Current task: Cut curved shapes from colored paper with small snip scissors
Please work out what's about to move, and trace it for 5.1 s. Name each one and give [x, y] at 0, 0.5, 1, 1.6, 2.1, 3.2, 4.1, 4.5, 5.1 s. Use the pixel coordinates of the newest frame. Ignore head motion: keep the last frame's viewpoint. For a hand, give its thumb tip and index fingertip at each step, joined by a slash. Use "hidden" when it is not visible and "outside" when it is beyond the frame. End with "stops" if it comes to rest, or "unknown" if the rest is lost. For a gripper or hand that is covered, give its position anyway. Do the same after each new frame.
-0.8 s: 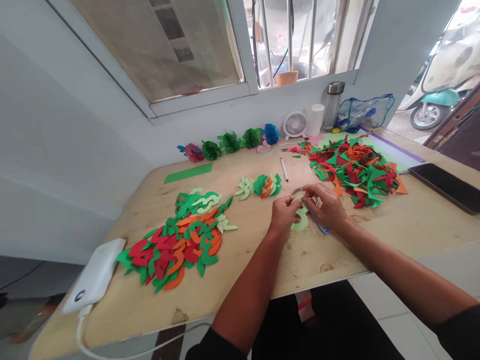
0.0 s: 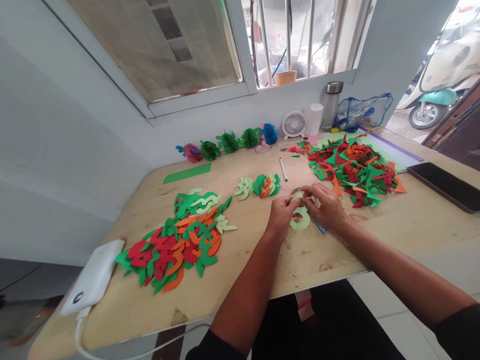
pale green wavy paper cutout: [300, 213] [300, 213] [300, 204] [301, 207] [303, 204] [289, 194] [299, 196] stops
left hand: [306, 200]/[307, 199] [306, 199]/[306, 202] [305, 198]/[305, 202] [306, 198]/[303, 202] [303, 204]/[303, 210] [290, 196]/[291, 190] [297, 199]/[297, 188] [297, 200]/[298, 186] [300, 203]/[296, 185]
right hand: [304, 199]/[299, 194] [303, 201]/[298, 194] [308, 193]/[304, 186] [306, 198]/[303, 188] [311, 193]/[308, 182] [304, 201]/[298, 201] [303, 202]/[304, 206] [304, 200]/[307, 206] [304, 199]/[309, 207]

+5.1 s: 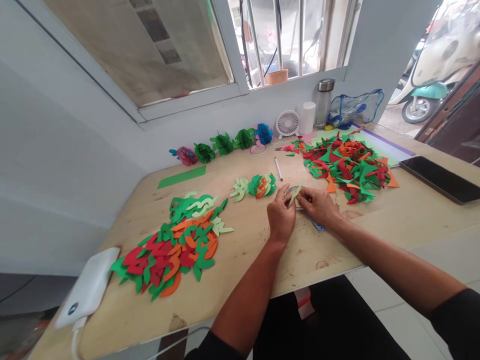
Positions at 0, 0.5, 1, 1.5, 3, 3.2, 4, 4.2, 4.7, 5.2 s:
pale green wavy paper cutout: [294, 194] [294, 192] [299, 196] [297, 193] [296, 196] [294, 196] [306, 203] [308, 205] [312, 199] [311, 203]
left hand: [296, 201]/[291, 184] [292, 198]/[286, 183] [294, 202]/[289, 181] [290, 197]/[290, 181] [296, 192]/[297, 196] [295, 191]/[293, 200] [317, 206]/[311, 211] [318, 209]/[311, 213] [316, 208]/[309, 216] [311, 208]/[308, 209]
right hand: [299, 198]/[304, 205] [298, 200]/[300, 205] [299, 200]/[298, 204] [296, 197]/[295, 203] [300, 197]/[301, 201] [298, 196]/[299, 202] [305, 187]/[308, 194] [307, 185]/[309, 192] [312, 181]/[313, 188] [312, 183]/[312, 191]

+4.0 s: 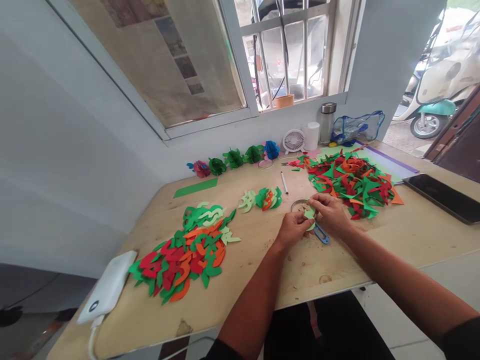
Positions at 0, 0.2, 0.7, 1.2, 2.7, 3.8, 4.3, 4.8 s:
left hand: [320, 220]/[314, 225] [320, 222]/[315, 227] [319, 221]/[313, 229] [314, 221]/[312, 223] [266, 201]/[260, 192] [217, 219]/[217, 218] [207, 214]/[207, 218] [215, 217]/[214, 217]

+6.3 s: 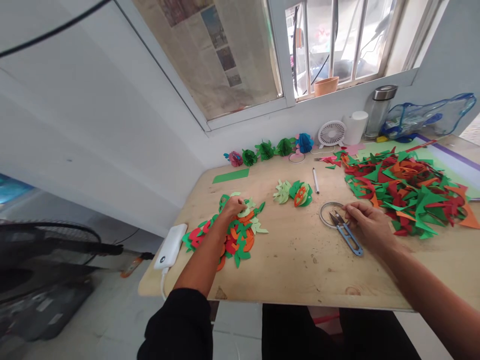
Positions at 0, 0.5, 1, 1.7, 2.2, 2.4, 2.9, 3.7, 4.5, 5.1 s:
bunch of pale green paper cutouts: [245, 205] [231, 193] [232, 189] [257, 224] [261, 228] [263, 221] [263, 230] [275, 209] [316, 216] [311, 214]
left hand: [245, 210]/[242, 208] [237, 193]/[233, 190] [237, 191]/[231, 189] [258, 226]/[261, 220] [262, 234]/[261, 229] [269, 223]/[265, 220] [263, 239]/[265, 233] [278, 203]/[274, 201] [309, 208]/[305, 206] [300, 206]/[298, 201]
right hand: [344, 206]/[344, 212] [343, 207]/[343, 214] [341, 207]/[341, 212] [344, 208]/[345, 213] [344, 210]/[344, 214] [345, 210]/[345, 214] [345, 210]/[345, 214] [343, 210]/[342, 213] [330, 222]/[334, 230] [331, 218]/[328, 211]

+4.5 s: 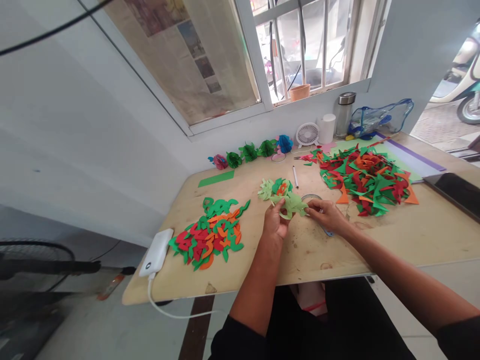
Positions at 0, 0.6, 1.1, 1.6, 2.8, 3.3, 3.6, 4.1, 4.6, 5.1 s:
bunch of pale green paper cutouts: [293, 206] [289, 205] [290, 206] [289, 204] [291, 209] [291, 210] [292, 209] [291, 208] [288, 212] [286, 214]
right hand: [306, 210]/[309, 217] [306, 206]/[304, 201] [303, 209]/[302, 209] [302, 215]/[306, 219] [301, 205]/[302, 212] [301, 205]/[298, 206] [302, 202]/[302, 207] [301, 206]/[301, 209] [300, 213]/[301, 217] [302, 219]/[298, 223]

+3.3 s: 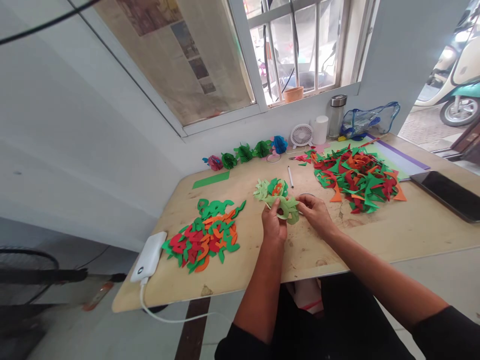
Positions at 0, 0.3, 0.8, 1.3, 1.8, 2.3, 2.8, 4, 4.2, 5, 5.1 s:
bunch of pale green paper cutouts: [287, 209] [287, 208] [287, 207] [283, 211] [282, 213] [284, 216] [285, 214] [273, 216] [276, 215] [291, 211] [291, 211]
left hand: [280, 199]/[279, 197] [278, 198]/[276, 195] [278, 200]/[278, 197] [277, 198]/[279, 203] [286, 201]/[283, 198] [284, 207]/[282, 198] [280, 204]/[276, 192] [278, 208]/[273, 197] [279, 206]/[278, 200] [291, 213]/[285, 201] [290, 214]/[283, 200]
right hand: [295, 204]/[292, 205] [297, 201]/[297, 206] [296, 204]/[296, 208] [295, 212]/[295, 216] [297, 217]/[293, 221] [300, 220]/[296, 222] [302, 224]/[297, 217] [309, 212]/[307, 214] [307, 210]/[309, 217] [300, 215]/[300, 218] [302, 213]/[303, 217]

